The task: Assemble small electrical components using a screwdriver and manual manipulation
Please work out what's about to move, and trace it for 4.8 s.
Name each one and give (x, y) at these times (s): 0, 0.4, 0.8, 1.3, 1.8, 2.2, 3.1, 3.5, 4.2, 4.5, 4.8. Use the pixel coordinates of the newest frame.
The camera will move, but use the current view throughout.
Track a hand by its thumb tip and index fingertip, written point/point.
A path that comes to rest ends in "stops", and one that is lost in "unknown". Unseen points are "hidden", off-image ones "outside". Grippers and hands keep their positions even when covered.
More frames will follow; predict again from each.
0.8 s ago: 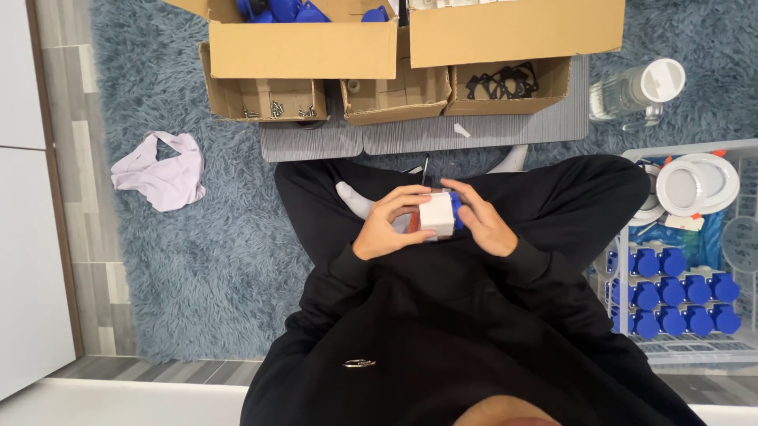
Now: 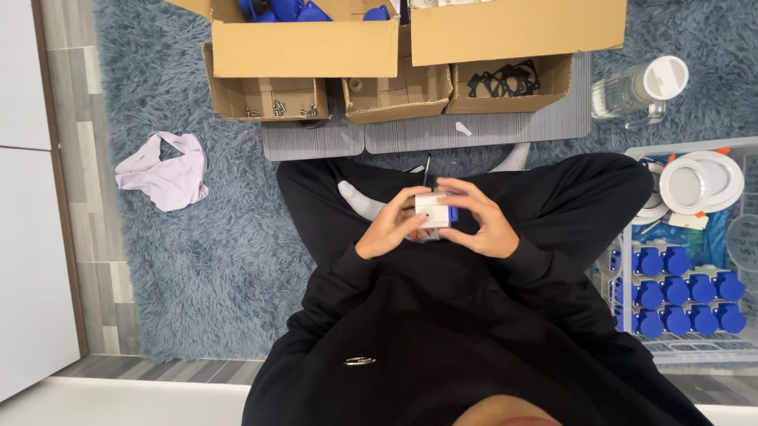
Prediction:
white socket housing with blue cap: (436, 212) (440, 212) (434, 210) (437, 207) (435, 208) (438, 206) (441, 214) (468, 192) hidden hidden hidden
left hand: (424, 218)/(429, 190) (433, 240)/(432, 191) (420, 211)/(427, 193) (435, 232)/(433, 193) (419, 206)/(429, 188) (435, 231)/(434, 194) (441, 232)/(440, 197) (434, 206)/(436, 171) (345, 118)/(330, 101) (335, 130)/(321, 114) (359, 139)/(352, 119)
right hand: (441, 231)/(437, 199) (446, 212)/(441, 188) (439, 230)/(436, 197) (444, 212)/(441, 185) (439, 228)/(437, 204) (442, 230)/(442, 184) (457, 213)/(449, 183) (473, 208)/(474, 170) unknown

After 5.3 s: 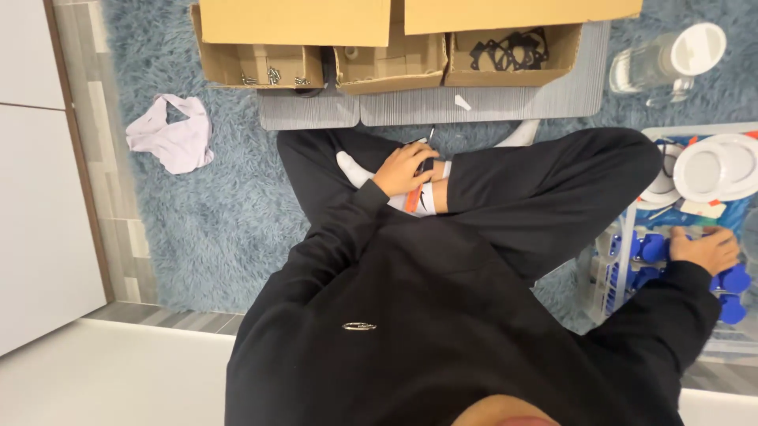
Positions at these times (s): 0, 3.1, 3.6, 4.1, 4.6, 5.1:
left hand: (433, 174)/(436, 154) (439, 168)/(433, 148) (435, 157)/(429, 142) (435, 153)/(430, 139) (436, 156)/(430, 144) (428, 157)/(432, 143)

